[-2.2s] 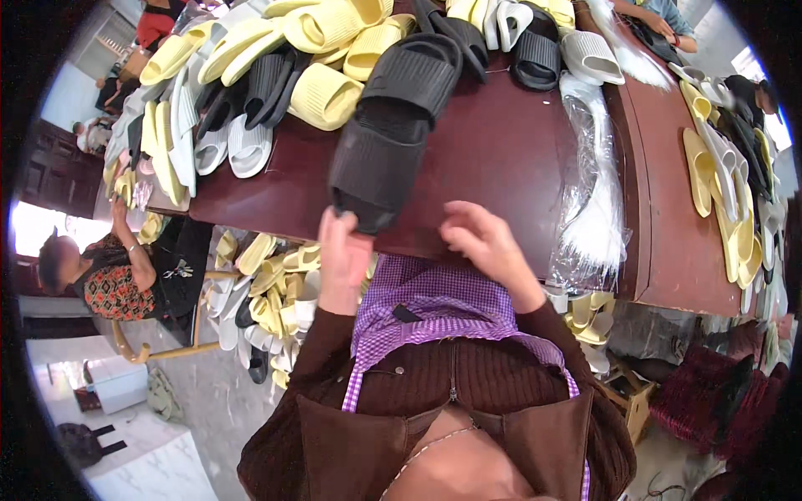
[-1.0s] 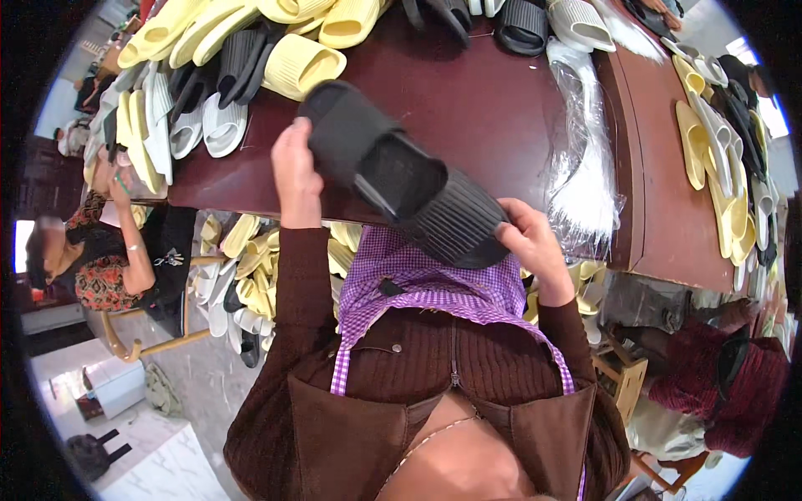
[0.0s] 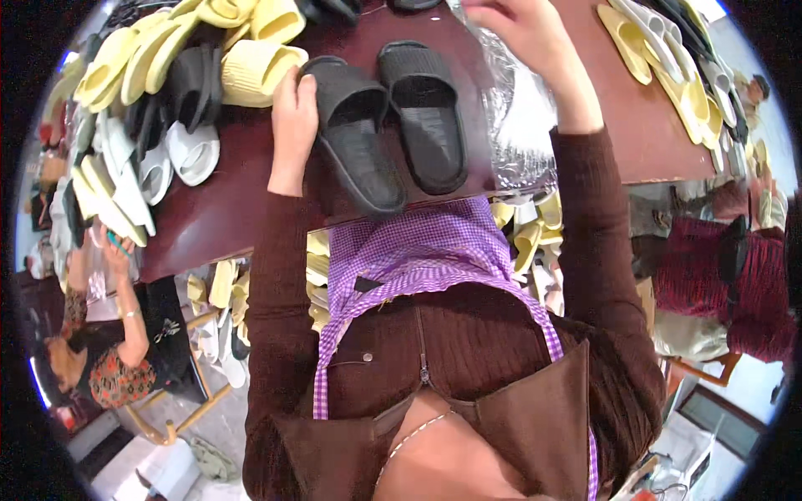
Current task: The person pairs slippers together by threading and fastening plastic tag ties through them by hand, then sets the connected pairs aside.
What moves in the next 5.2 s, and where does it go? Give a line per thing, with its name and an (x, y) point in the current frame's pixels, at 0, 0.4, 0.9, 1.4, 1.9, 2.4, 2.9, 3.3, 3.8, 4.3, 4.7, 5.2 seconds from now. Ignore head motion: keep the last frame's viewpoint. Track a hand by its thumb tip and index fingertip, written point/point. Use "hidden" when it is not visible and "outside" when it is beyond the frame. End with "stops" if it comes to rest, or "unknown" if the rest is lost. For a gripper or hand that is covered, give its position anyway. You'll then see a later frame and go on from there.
black ribbed slipper: (353, 132) (350, 123) (350, 123) (350, 123) (350, 123) (350, 123) (350, 123) (350, 123) (350, 123) (343, 97) (343, 100) (339, 102)
clear plastic tag tie: hidden hidden hidden (513, 190) (455, 198) (411, 120) (439, 172) (349, 171) (403, 145) (401, 113) (409, 112) (329, 56)
left hand: (308, 76)/(301, 67) (312, 90)/(303, 77) (379, 103)/(375, 87) (497, 187)/(504, 180) (421, 203)/(424, 205) (357, 168)/(366, 169) (391, 208)/(396, 197) (406, 222)/(406, 213) (389, 147)/(384, 144) (377, 119)/(372, 116) (382, 117)/(378, 112) (382, 116)/(377, 111)
right hand: (471, 16)/(468, 5) (530, 140)/(529, 127) (524, 133)/(527, 127) (524, 194)/(521, 190) (497, 113)/(494, 86) (493, 132)/(487, 106) (498, 134)/(494, 129) (481, 142)/(479, 138) (424, 104)/(418, 96) (438, 46)/(445, 46) (430, 43)/(439, 42) (352, 59)/(353, 57)

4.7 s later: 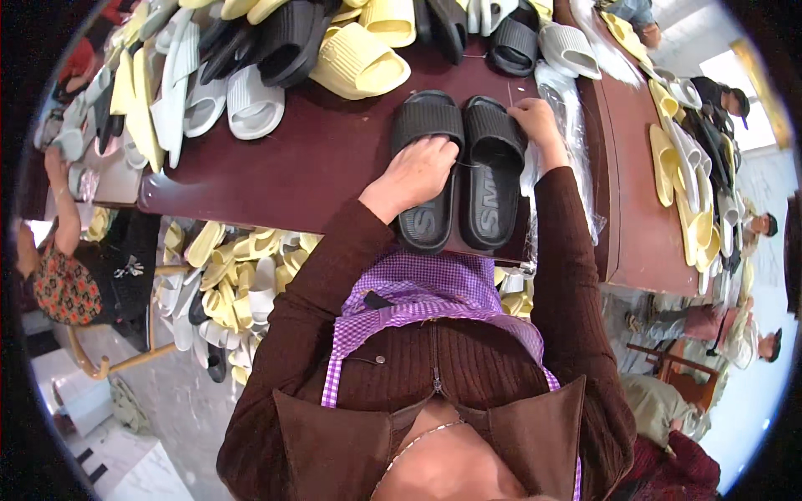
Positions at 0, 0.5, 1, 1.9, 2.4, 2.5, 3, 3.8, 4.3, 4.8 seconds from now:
black ribbed slipper: (427, 133) (422, 133) (471, 181) stops
clear plastic tag tie: (469, 164) (423, 82) (471, 64) (481, 86) (468, 101) (468, 101) (468, 102) (468, 104) stops
left hand: (450, 161)/(449, 155) (450, 161)/(448, 154) (451, 144)/(452, 124) (461, 96)/(460, 98) (462, 97)/(462, 97) (462, 98)/(462, 99) (462, 100)/(463, 100) (461, 102)/(460, 100) (462, 108)/(459, 109) (462, 110)/(462, 109)
right hand: (507, 107)/(514, 108) (440, 94)/(440, 92) (470, 83)/(465, 84) (485, 101)/(481, 98) (476, 111)/(478, 112) (476, 111)/(477, 111) (476, 109)/(476, 110) (476, 113)/(477, 113) stops

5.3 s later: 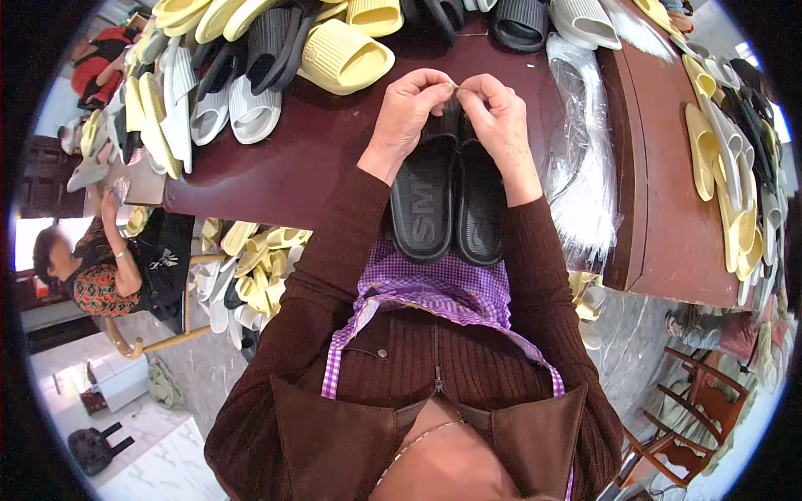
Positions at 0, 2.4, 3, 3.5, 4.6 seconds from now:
black ribbed slipper: (424, 182) (424, 182) (412, 158) (437, 159) (687, 198)
black ribbed slipper: (480, 185) hidden (481, 153) (511, 144) (719, 201)
yellow ribbed slipper: hidden hidden hidden (253, 7) (224, 5)
yellow ribbed slipper: hidden hidden hidden (228, 7) outside

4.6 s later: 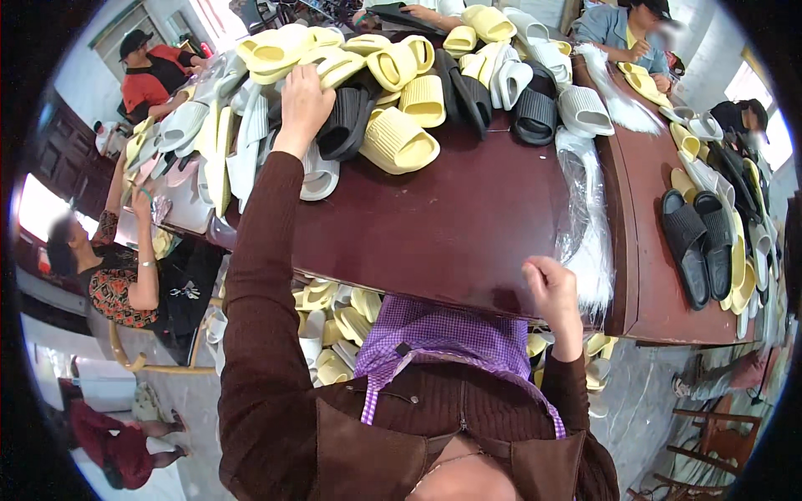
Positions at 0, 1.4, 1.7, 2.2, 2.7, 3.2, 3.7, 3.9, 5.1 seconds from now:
yellow ribbed slipper: (313, 65) (420, 230) (421, 236) (369, 226) (447, 242) stops
yellow ribbed slipper: (336, 65) (487, 231) (497, 227) (545, 264) (507, 250) stops
clear plastic tag tie: hidden hidden hidden hidden hidden hidden hidden (552, 274) (527, 297)
left hand: (321, 89)/(312, 68) (381, 260)/(381, 244) (380, 256)/(379, 244) (286, 223)/(277, 204) (423, 154)/(421, 132) (518, 251)/(525, 234) (515, 274)/(525, 258) (527, 283)/(540, 268) (490, 287)/(505, 293)
right hand: (533, 264)/(532, 259) (525, 251)/(530, 238) (537, 239)/(541, 227) (615, 233)/(619, 219) (602, 182)/(605, 168) (558, 291)/(560, 280) (564, 282)/(565, 271) (567, 296)/(568, 287) (573, 273)/(588, 244)

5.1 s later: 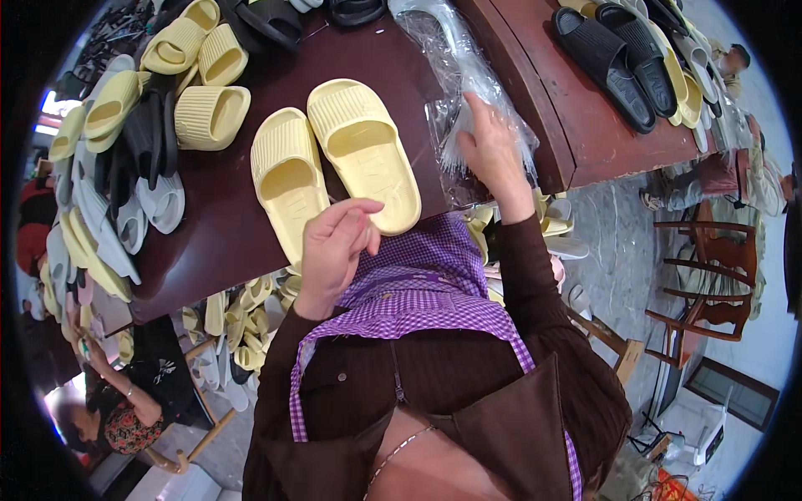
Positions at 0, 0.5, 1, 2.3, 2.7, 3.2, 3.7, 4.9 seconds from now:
clear plastic tag tie: (407, 194) (257, 243) hidden (344, 240) (347, 234) (340, 199) hidden (356, 59)
left hand: (354, 208)/(379, 203) (266, 243)/(287, 232) (112, 235)/(116, 211) (222, 228)/(221, 212) (316, 245)/(309, 220) (369, 207)/(362, 208) (358, 171)/(352, 172) (367, 167)/(358, 175)
right hand: (466, 133)/(469, 94) (468, 129)/(481, 88) (471, 130)/(485, 86) (406, 237)/(399, 230) (384, 224)/(378, 217) (364, 183)/(355, 177) (377, 92)/(370, 85) (364, 50)/(369, 48)

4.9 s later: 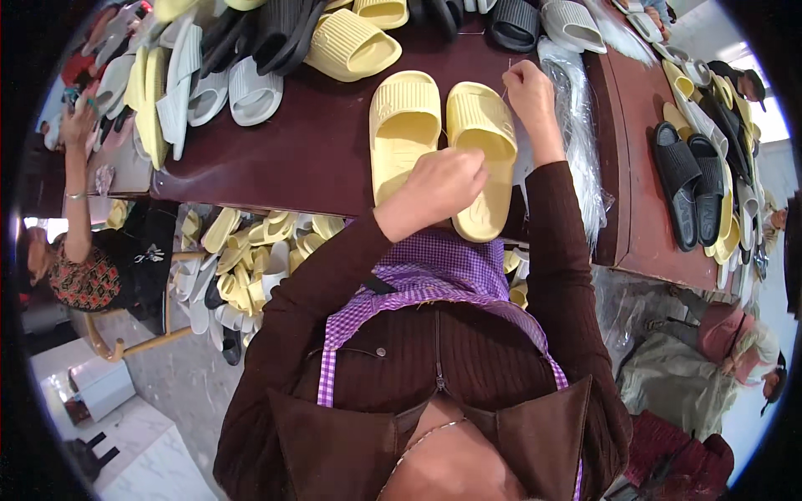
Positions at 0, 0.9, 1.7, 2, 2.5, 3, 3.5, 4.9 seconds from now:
yellow ribbed slipper: (405, 138) (402, 122) (406, 119) (410, 121) (424, 140) (424, 140) (424, 140) (415, 119)
clear plastic tag tie: (506, 78) (447, 64) (437, 77) (451, 58) (461, 70) (472, 67) (473, 70) (445, 72)
left hand: (477, 168)/(465, 171) (452, 152)/(424, 146) (455, 149)/(424, 144) (448, 146)/(432, 138) (454, 82)/(458, 74) (407, 54)/(405, 55) (415, 155)/(415, 144) (426, 132)/(424, 127)
right hand: (508, 73)/(511, 73) (452, 67)/(452, 67) (445, 80)/(442, 78) (462, 64)/(460, 59) (467, 72)/(466, 68) (473, 76)/(473, 75) (473, 80)/(473, 77) (456, 75)/(454, 71)

